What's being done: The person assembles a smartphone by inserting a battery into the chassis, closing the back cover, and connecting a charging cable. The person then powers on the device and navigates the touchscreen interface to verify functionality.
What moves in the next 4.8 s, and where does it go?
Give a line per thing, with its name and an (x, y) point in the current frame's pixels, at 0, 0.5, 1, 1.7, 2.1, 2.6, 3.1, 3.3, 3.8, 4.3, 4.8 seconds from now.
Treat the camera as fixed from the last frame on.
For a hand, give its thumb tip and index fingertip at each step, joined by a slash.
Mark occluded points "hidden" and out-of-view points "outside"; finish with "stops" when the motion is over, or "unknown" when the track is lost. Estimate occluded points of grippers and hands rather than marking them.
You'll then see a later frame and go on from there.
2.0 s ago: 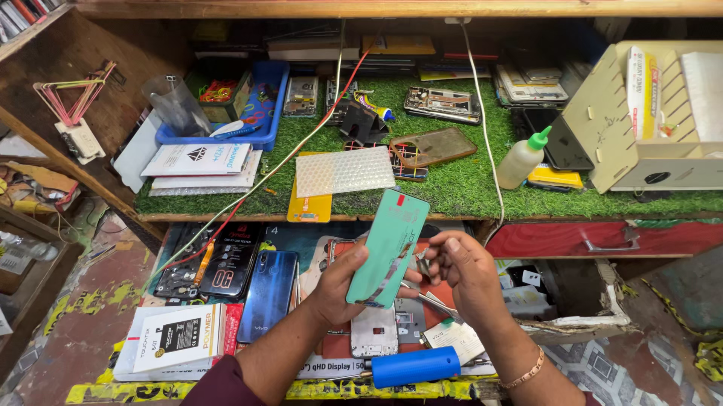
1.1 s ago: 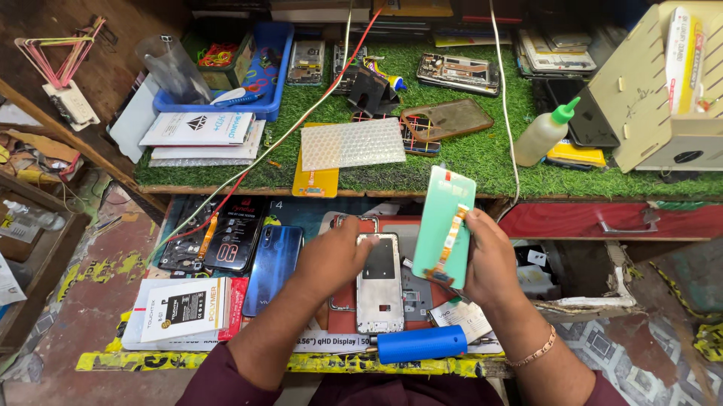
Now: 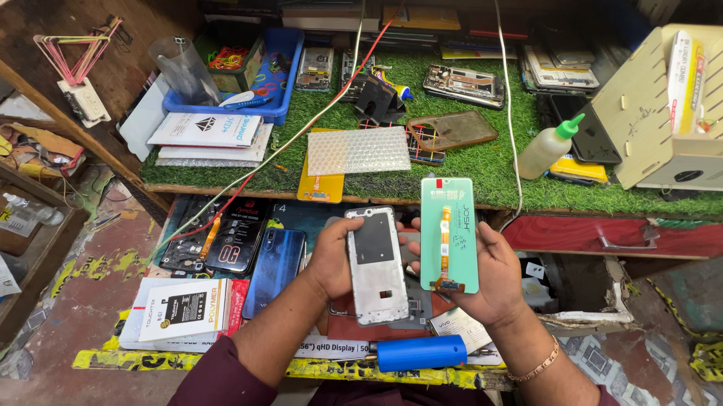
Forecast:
replacement phone screen with green backing: (448, 235) (465, 228) (447, 238) (445, 235) (456, 234) (430, 236) (391, 253) (390, 254) (388, 261) stops
smartphone chassis: (376, 265) (380, 250) (353, 230) (353, 228) (372, 240) (392, 254) (377, 248) (376, 249) (375, 263) stops
left hand: (359, 217)/(397, 225) (333, 205)/(371, 194) (310, 218)/(344, 177) (310, 219)/(341, 176) (333, 238)/(359, 187) (362, 262)/(377, 202) (379, 285)/(387, 210) (377, 285)/(388, 210) (372, 274)/(383, 213) (374, 289)/(396, 224) (374, 276)/(398, 224)
right hand: (482, 222)/(431, 212) (492, 223)/(462, 198) (435, 278)/(479, 205) (435, 277)/(485, 206) (446, 275)/(483, 204) (419, 291)/(449, 214) (394, 309)/(405, 238) (394, 310)/(403, 241) (401, 297)/(396, 250) (395, 309)/(385, 258) (393, 309)/(387, 255)

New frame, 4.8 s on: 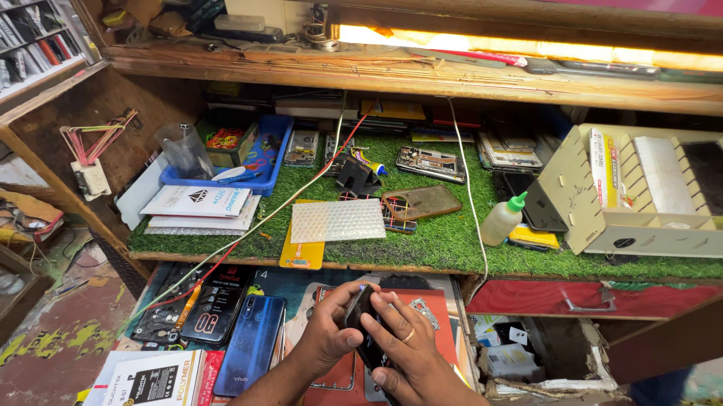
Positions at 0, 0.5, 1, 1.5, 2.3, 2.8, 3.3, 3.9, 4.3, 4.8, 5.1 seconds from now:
replacement phone screen with green backing: (366, 327) (373, 341) (361, 319) (361, 309) (361, 311) hidden hidden hidden hidden hidden hidden
smartphone chassis: (355, 326) (361, 345) (355, 326) (356, 317) (356, 319) (379, 288) (365, 297) (389, 319) stops
left hand: (352, 338)/(375, 289) (336, 307)/(363, 285) (315, 282)/(346, 269) (307, 276)/(339, 270) (309, 275)/(341, 272) (298, 264)/(342, 252) (310, 276)/(383, 270) (359, 311)/(402, 298) stops
right hand: (372, 373)/(366, 319) (391, 346)/(390, 333) (418, 348)/(408, 328) (399, 351)/(392, 325) (400, 344)/(394, 323) (420, 313)/(415, 302) (399, 330)/(395, 322) (388, 337)/(403, 310) (390, 336)/(395, 308) stops

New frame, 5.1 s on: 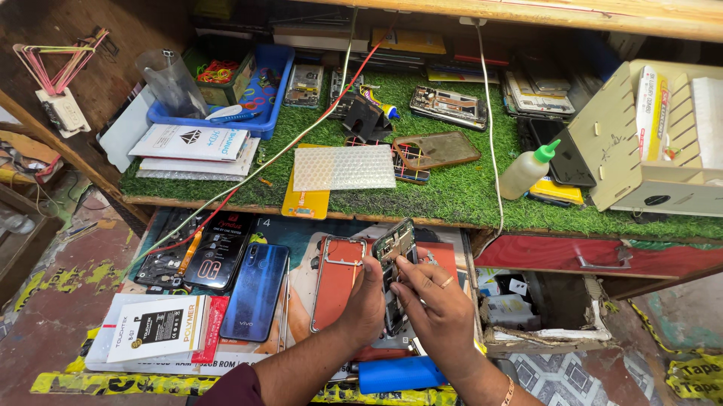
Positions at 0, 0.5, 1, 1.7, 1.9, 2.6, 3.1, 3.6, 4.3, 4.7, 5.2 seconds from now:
smartphone chassis: (395, 274) (398, 276) (403, 283) (403, 285) (404, 286) (401, 288) (407, 294) (427, 288) stops
left hand: (364, 261)/(414, 253) (372, 267)/(422, 256) (375, 276)/(427, 263) (372, 254)/(422, 258) (374, 257)/(421, 258) (370, 237)/(422, 248) (381, 243)/(421, 254) (421, 308)/(430, 260) (422, 293)/(429, 267) (420, 286)/(424, 267) (421, 289)/(422, 273)
right hand: (395, 288)/(400, 258) (403, 286)/(403, 266) (408, 290)/(404, 271) (413, 285)/(406, 268) (416, 283)/(406, 270) (384, 326)/(428, 232) (392, 309)/(431, 233) (419, 284)/(453, 231) (423, 278)/(449, 231) stops

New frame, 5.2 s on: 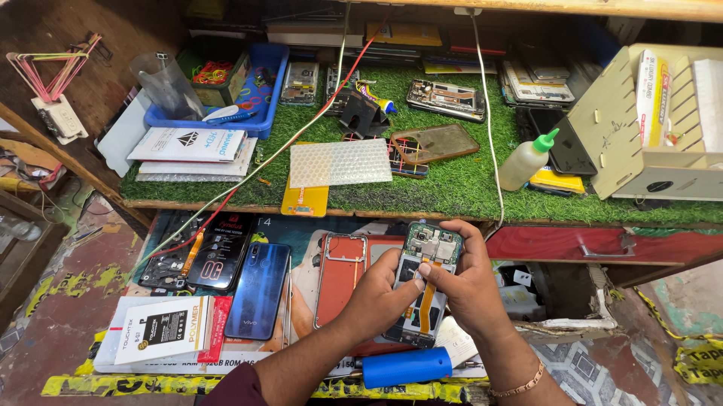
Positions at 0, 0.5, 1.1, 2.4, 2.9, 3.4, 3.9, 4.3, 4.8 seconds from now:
smartphone chassis: (421, 284) (422, 286) (350, 227) (367, 244) (376, 250) (375, 249) (372, 246) (389, 255) (386, 255)
white phone battery: (455, 342) (455, 342) (455, 342) (462, 349) (454, 282) (406, 257) (397, 273) (389, 272) (385, 272)
left hand: (420, 283)/(421, 267) (422, 276)/(420, 269) (342, 217)/(345, 205) (362, 231)/(367, 221) (372, 237)/(375, 230) (372, 238)/(376, 232) (369, 232)/(375, 226) (345, 230)/(387, 233) (378, 240)/(382, 234)
right hand: (424, 268)/(443, 226) (424, 266)/(443, 228) (460, 248)/(457, 221) (487, 366)/(453, 308) (442, 304)/(443, 255) (422, 258)/(414, 245) (414, 271)/(408, 261) (405, 272)/(402, 263) (399, 277)/(407, 248)

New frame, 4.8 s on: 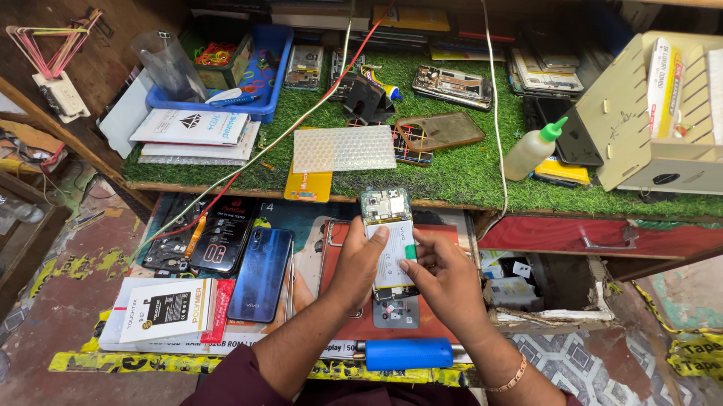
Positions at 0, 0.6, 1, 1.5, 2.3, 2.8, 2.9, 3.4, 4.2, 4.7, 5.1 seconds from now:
smartphone chassis: (390, 242) (381, 239) (406, 257) (412, 260) (410, 258) (407, 254) (410, 254) (417, 253) (423, 253) (419, 253) (408, 259)
white phone battery: (392, 255) (383, 251) (406, 270) (412, 275) (411, 273) (412, 267) hidden hidden hidden hidden (416, 268)
left hand: (382, 227)/(387, 221) (378, 226)/(379, 219) (403, 252)/(401, 230) (409, 258)/(407, 236) (394, 244)/(415, 231) (395, 253)/(418, 220) (401, 260)/(415, 220) (414, 271)/(404, 209) (419, 277)/(401, 207) (417, 280)/(405, 209) (400, 279)/(413, 222)
right hand: (403, 264)/(411, 235) (399, 272)/(404, 234) (438, 238)/(434, 221) (436, 242)/(428, 231) (426, 243)/(435, 234) (407, 269)/(415, 228) (411, 267)/(417, 227) (421, 272)/(415, 234) (428, 274)/(419, 242) (421, 275)/(420, 238) (411, 279)/(414, 236)

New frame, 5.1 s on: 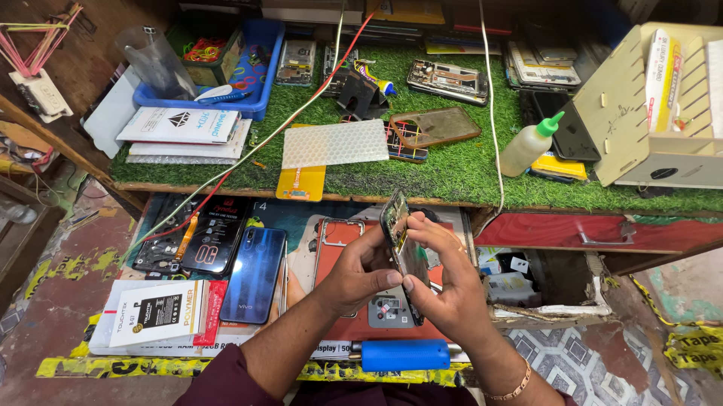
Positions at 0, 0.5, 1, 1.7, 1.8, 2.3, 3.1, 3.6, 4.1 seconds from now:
smartphone chassis: (404, 257) (404, 252) (412, 252) stops
left hand: (396, 278)/(410, 219) (402, 276)/(405, 213) (410, 277)/(395, 202) stops

